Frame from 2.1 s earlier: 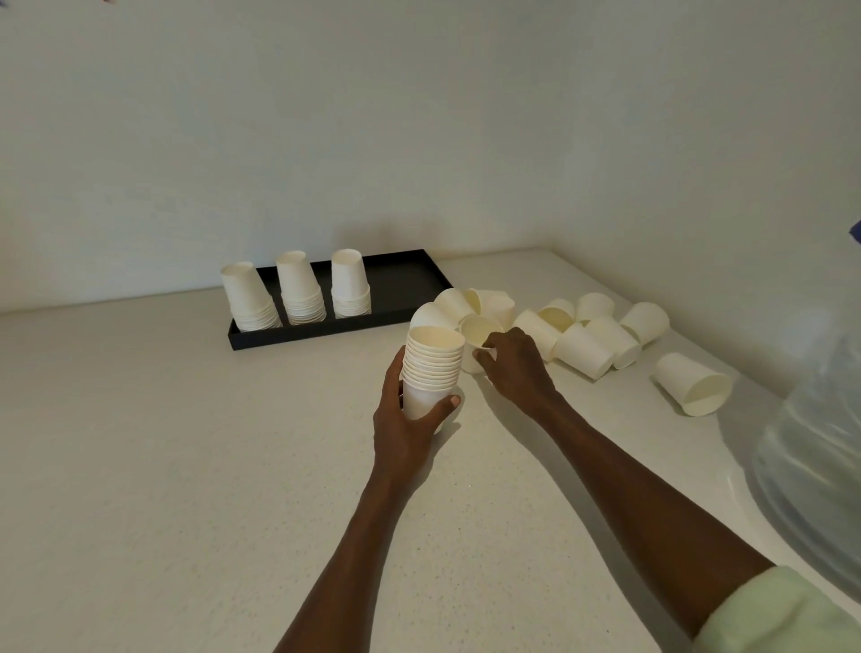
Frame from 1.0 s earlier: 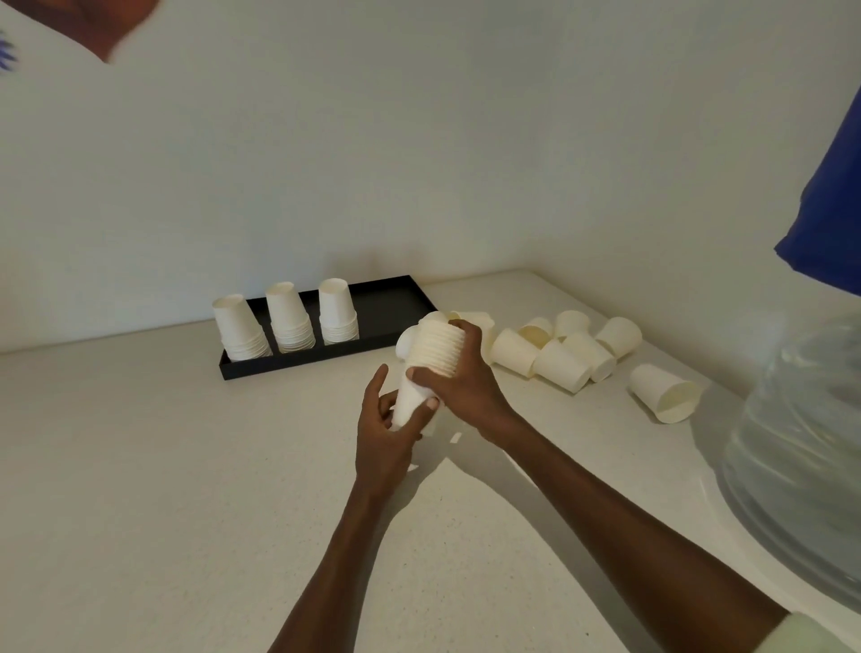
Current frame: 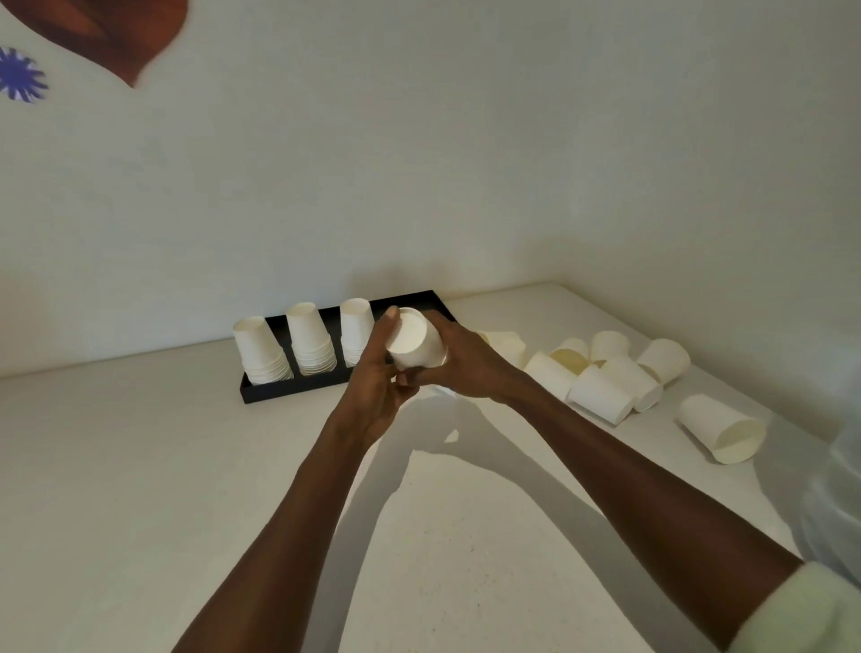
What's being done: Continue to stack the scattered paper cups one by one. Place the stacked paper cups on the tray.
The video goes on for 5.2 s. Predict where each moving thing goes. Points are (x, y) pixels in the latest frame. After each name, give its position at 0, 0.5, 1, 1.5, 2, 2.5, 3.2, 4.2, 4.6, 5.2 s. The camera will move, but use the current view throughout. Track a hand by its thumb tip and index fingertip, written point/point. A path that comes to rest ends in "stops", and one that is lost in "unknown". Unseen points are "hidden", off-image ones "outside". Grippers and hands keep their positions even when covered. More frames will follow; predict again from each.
stack of white paper cups: (416, 342) (407, 300) (401, 322) stops
white paper cup: (438, 367) (438, 367) (438, 367) (438, 367) (431, 379) (454, 420) (463, 440) (454, 444) (454, 442) (434, 437)
white paper cup: (600, 394) (600, 394) (600, 394) (600, 394) (600, 394) (600, 394) (602, 399) (453, 425) (453, 423) hidden
white paper cup: (550, 376) (550, 376) (550, 376) (550, 376) (550, 376) (550, 376) (550, 376) (545, 373) (519, 365) (432, 410)
left hand: (400, 312)/(423, 322) (363, 336)/(368, 344) (367, 355)/(366, 356) (374, 355)/(377, 354) (397, 374)/(404, 377) (475, 416)/(455, 406) (494, 456)/(447, 414) (492, 451)/(438, 403) (492, 446)/(434, 399) (468, 440)/(414, 396)
right hand: (400, 378)/(407, 315) (386, 306)/(412, 289) (383, 333)/(411, 311) (396, 328)/(418, 324) (431, 398)/(432, 356) (466, 446)/(475, 370) (582, 411)/(598, 355) (533, 387)/(538, 343) (506, 390)/(528, 339) (442, 395)/(449, 370)

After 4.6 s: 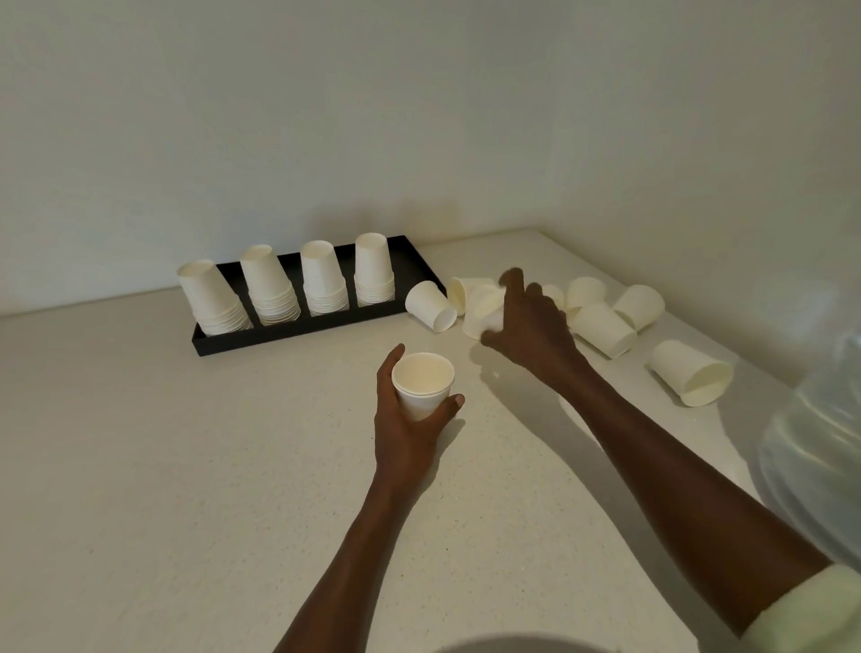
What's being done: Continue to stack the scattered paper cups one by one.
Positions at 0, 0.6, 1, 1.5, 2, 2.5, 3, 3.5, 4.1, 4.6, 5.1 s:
white paper cup: (424, 392) (404, 386) (400, 383) (403, 384) (404, 390) (391, 383) (393, 381) (396, 380) (396, 385) (394, 378) (396, 376)
white paper cup: (495, 312) (402, 359) (401, 358) (403, 360) hidden hidden hidden hidden hidden hidden hidden
white paper cup: (478, 312) (478, 312) (476, 316) (494, 334) (402, 330) (390, 355) (392, 357) (394, 359) hidden hidden hidden
white paper cup: (430, 306) (430, 306) (430, 306) (430, 306) (430, 306) (430, 306) (412, 303) (409, 303) (387, 319) (391, 352) (393, 350)
left hand: (464, 396)/(404, 348) (440, 390)/(382, 345) (438, 387)/(380, 348) (442, 388)/(381, 349) (441, 383)/(390, 353) (431, 381)/(363, 345) (433, 381)/(369, 344) (436, 380)/(377, 347) (431, 378)/(368, 345) stops
right hand: (481, 338)/(505, 284) (412, 344)/(420, 317) (486, 332)/(466, 289) (496, 344)/(502, 297) (396, 342)/(399, 288) (403, 324)/(403, 302) (420, 326)/(407, 288) (408, 324)/(421, 274) (382, 337)/(380, 287) (438, 313)/(429, 285) (472, 289)/(474, 282)

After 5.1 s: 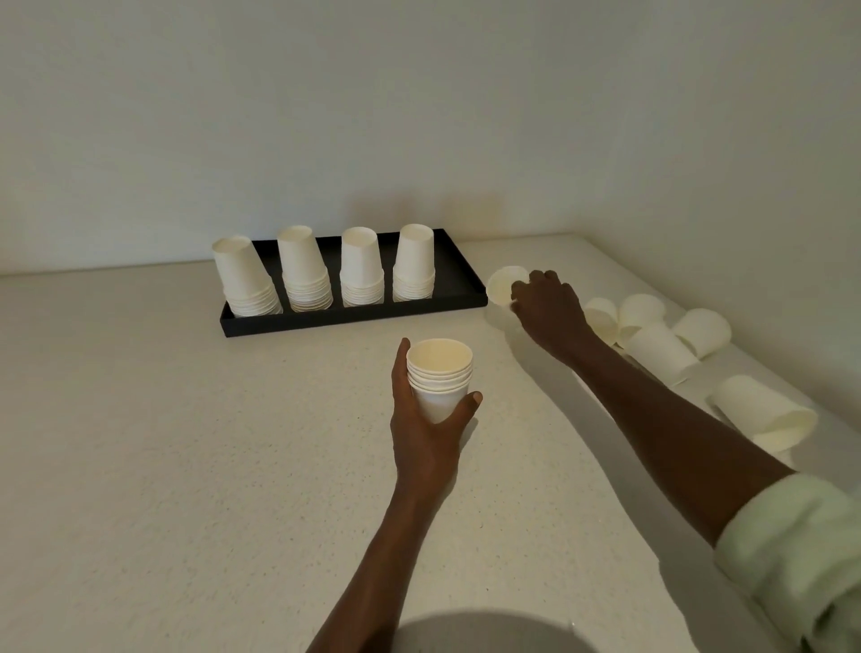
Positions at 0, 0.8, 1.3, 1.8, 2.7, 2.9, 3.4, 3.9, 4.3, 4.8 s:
white paper cup: (440, 385) (451, 390) (453, 385) (455, 387) (466, 389) (468, 389) (466, 388) (468, 399) (494, 387) (565, 404)
white paper cup: (510, 287) (458, 356) (457, 355) (460, 356) hidden hidden hidden hidden hidden hidden
white paper cup: (600, 320) (600, 320) (593, 323) (546, 285) (475, 362) (476, 361) (475, 360) hidden hidden hidden
white paper cup: (663, 353) (663, 353) (663, 353) (663, 353) (663, 353) (679, 357) (620, 327) (480, 348) (503, 351) (574, 370)
left hand: (480, 393)/(413, 346) (490, 392)/(433, 364) (491, 404)/(428, 348) (492, 404)/(432, 347) (499, 411)/(444, 350) (499, 410)/(444, 352) (499, 411)/(443, 352) (514, 402)/(463, 367) (529, 423)/(478, 348) (604, 445)/(547, 363)
right hand: (523, 296)/(524, 288) (458, 379)/(466, 366) (594, 341)/(595, 324) (565, 267)/(569, 286) (576, 323)/(603, 296) (639, 359)/(664, 326) (590, 345)/(636, 287) (449, 375)/(498, 311) (602, 352)/(658, 329) (730, 425)/(780, 401)

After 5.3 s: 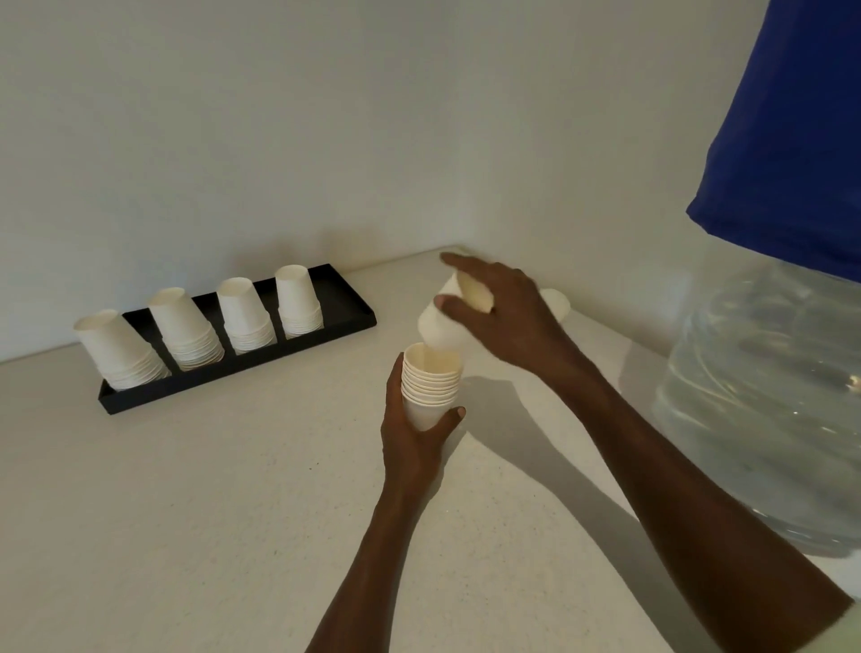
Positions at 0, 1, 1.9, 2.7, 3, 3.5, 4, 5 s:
white paper cup: (430, 390) (425, 384) (423, 385) (422, 381) (422, 381) (426, 383) (419, 381) (351, 326)
white paper cup: (455, 310) (425, 354) (424, 354) hidden hidden hidden hidden hidden
white paper cup: (554, 304) (540, 312) (432, 283) (421, 349) (420, 349) (426, 351) hidden hidden
white paper cup: (500, 304) (500, 304) hidden hidden (525, 319) (469, 272) (416, 348) hidden
left hand: (465, 409)/(408, 358) (460, 403)/(402, 361) (462, 402)/(402, 360) (456, 402)/(399, 362) (455, 401)/(398, 363) (460, 406)/(403, 361) (449, 391)/(409, 376) (386, 345)/(341, 313)
right hand: (440, 296)/(444, 253) (531, 299)/(560, 288) (438, 266)/(435, 249) (507, 294)/(530, 277) (513, 314)/(541, 297) (439, 258)/(473, 227) (398, 399)/(408, 327) (389, 337)/(383, 292)

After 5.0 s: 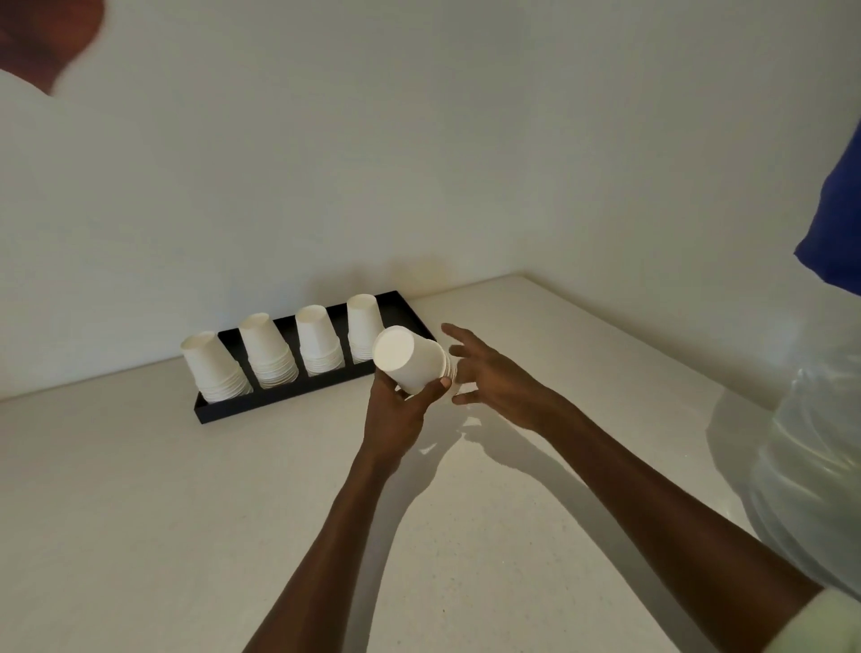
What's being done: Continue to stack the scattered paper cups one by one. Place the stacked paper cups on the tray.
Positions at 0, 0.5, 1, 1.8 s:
white paper cup: (413, 359) (423, 314) (410, 306) (404, 317)
left hand: (446, 380)/(404, 346) (407, 330)/(417, 338) (393, 349)/(400, 342) (389, 360)/(384, 349)
right hand: (450, 372)/(446, 327) (408, 344)/(435, 302) (397, 329)/(423, 297) (395, 339)/(424, 315)

